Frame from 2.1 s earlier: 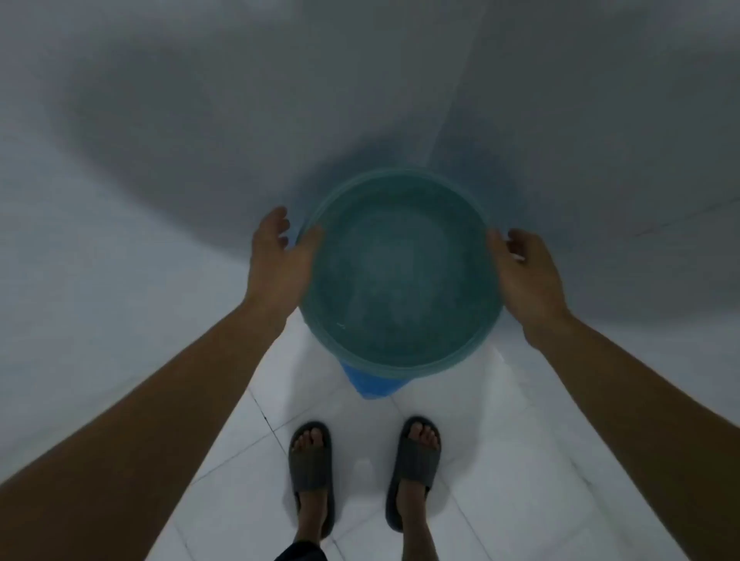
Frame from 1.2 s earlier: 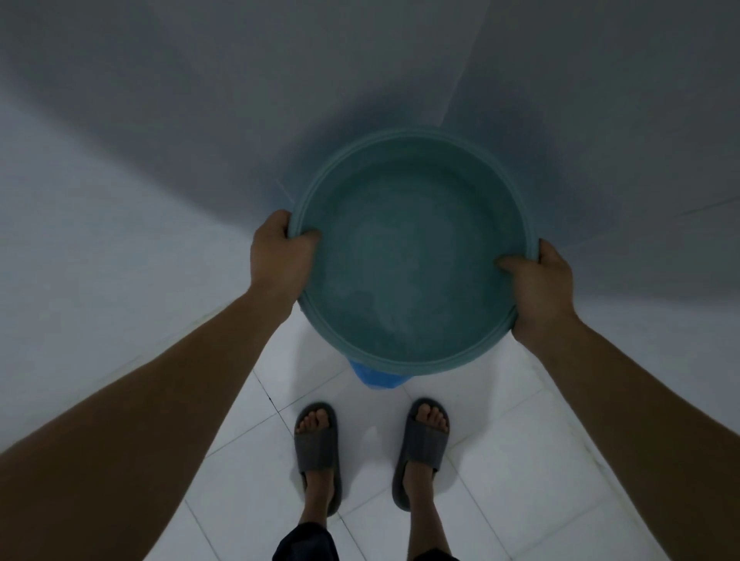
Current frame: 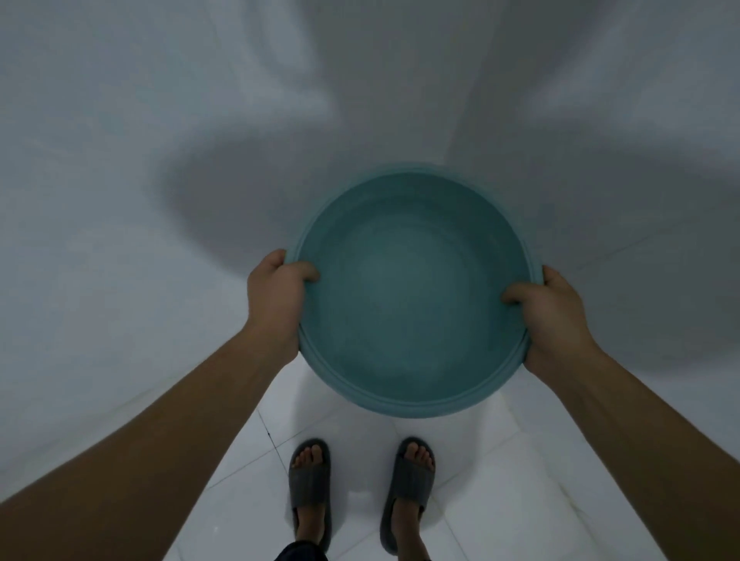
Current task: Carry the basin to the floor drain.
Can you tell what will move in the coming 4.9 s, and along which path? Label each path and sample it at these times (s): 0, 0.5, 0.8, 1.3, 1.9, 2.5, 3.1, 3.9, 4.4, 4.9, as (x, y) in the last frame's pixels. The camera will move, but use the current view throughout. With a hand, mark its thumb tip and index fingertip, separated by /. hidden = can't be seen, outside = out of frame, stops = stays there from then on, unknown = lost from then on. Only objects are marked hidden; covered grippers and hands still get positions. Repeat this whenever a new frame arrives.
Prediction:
teal plastic basin: (414, 290) (462, 313) (645, 326) hidden hidden hidden hidden hidden hidden hidden
left hand: (315, 279)/(308, 266) (256, 249)/(228, 232) (241, 177)/(255, 97) unknown
right hand: (500, 299)/(505, 268) (648, 320)/(646, 264) outside unknown

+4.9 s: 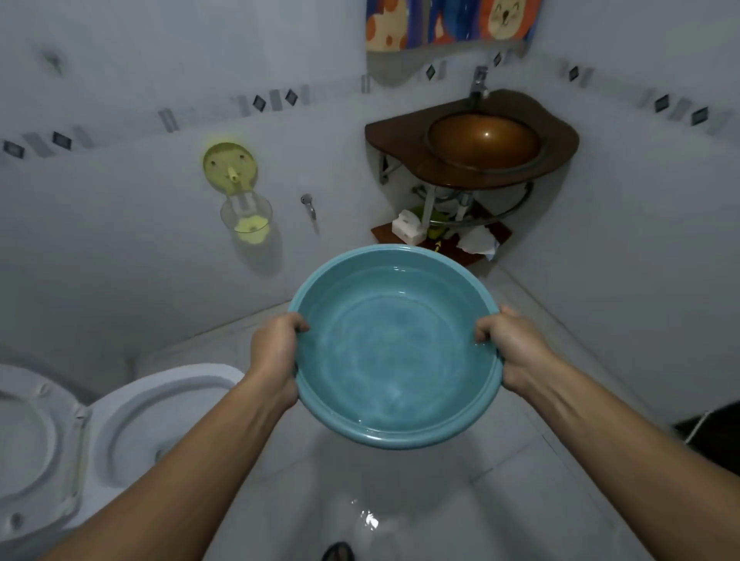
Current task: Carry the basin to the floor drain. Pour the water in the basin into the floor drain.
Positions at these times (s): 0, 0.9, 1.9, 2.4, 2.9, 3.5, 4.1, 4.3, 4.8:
teal plastic basin: (397, 346) (383, 230) (390, 206) (376, 214) (368, 246) (368, 295) (367, 314) stops
left hand: (310, 330)/(318, 320) (327, 214)/(327, 222) (324, 203)/(345, 207) (313, 210)/(330, 219) (314, 248)/(330, 263) (332, 308)/(339, 312) (338, 325)/(342, 327) stops
right hand: (476, 343)/(467, 312) (438, 227)/(433, 212) (427, 194)/(415, 180) (411, 202)/(401, 189) (397, 233)/(389, 223) (391, 283)/(384, 277) (387, 303)/(381, 298) (386, 305)/(380, 299) (384, 308)/(378, 303)

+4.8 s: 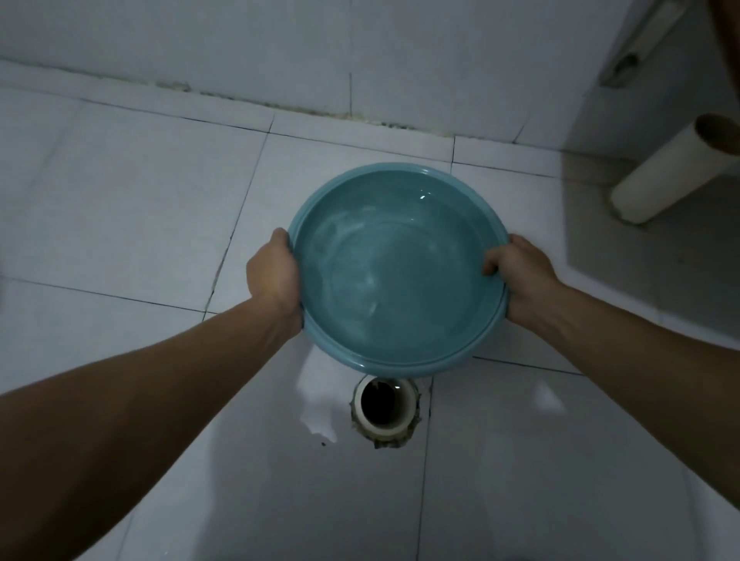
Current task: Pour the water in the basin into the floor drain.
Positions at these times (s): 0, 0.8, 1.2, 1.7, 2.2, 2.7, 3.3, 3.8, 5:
left hand: (289, 242)/(298, 253) (291, 234)/(317, 254) (331, 319)/(333, 311) (330, 335)/(343, 321) (328, 341)/(339, 322) (326, 343)/(338, 315) (324, 344)/(336, 307) stops
right hand: (485, 278)/(477, 249) (475, 271)/(475, 262) (463, 317)/(457, 323) (459, 336)/(445, 323) (459, 340)/(448, 324) (456, 343)/(444, 320) stops

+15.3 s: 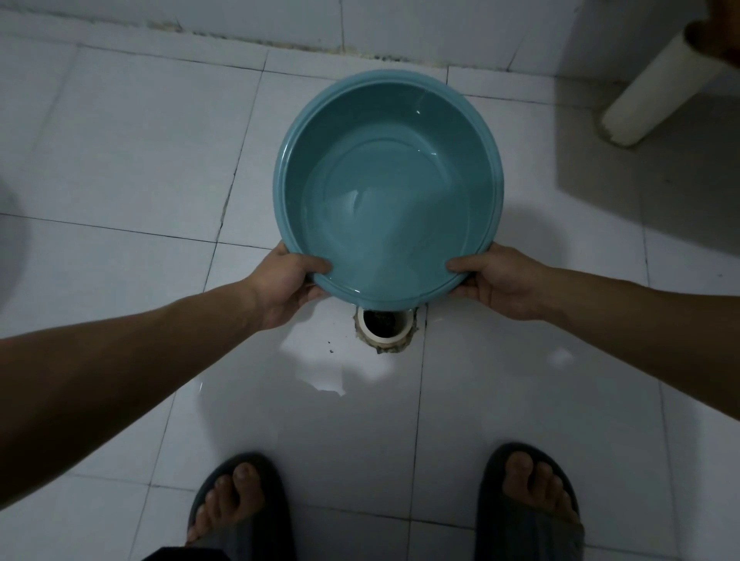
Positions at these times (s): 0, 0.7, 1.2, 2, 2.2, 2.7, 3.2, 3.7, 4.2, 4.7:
teal plastic basin: (388, 190) (388, 191) (388, 192) (391, 195) (391, 194) (393, 196) (392, 188) (392, 185) (393, 180) (392, 172)
left hand: (333, 269)/(331, 237) (332, 269)/(331, 242) (329, 273)/(331, 256) (330, 275)/(333, 253) (330, 275)/(332, 255) (332, 277)/(333, 255) (330, 272)/(330, 248) (330, 270)/(330, 245) (330, 267)/(328, 242) (329, 262)/(328, 237)
right hand: (442, 265)/(437, 243) (442, 267)/(437, 244) (442, 267)/(437, 243) (446, 273)/(438, 262) (446, 273)/(437, 260) (447, 274)/(440, 262) (446, 270)/(440, 257) (447, 267)/(440, 253) (449, 265)/(442, 251) (448, 260)/(442, 246)

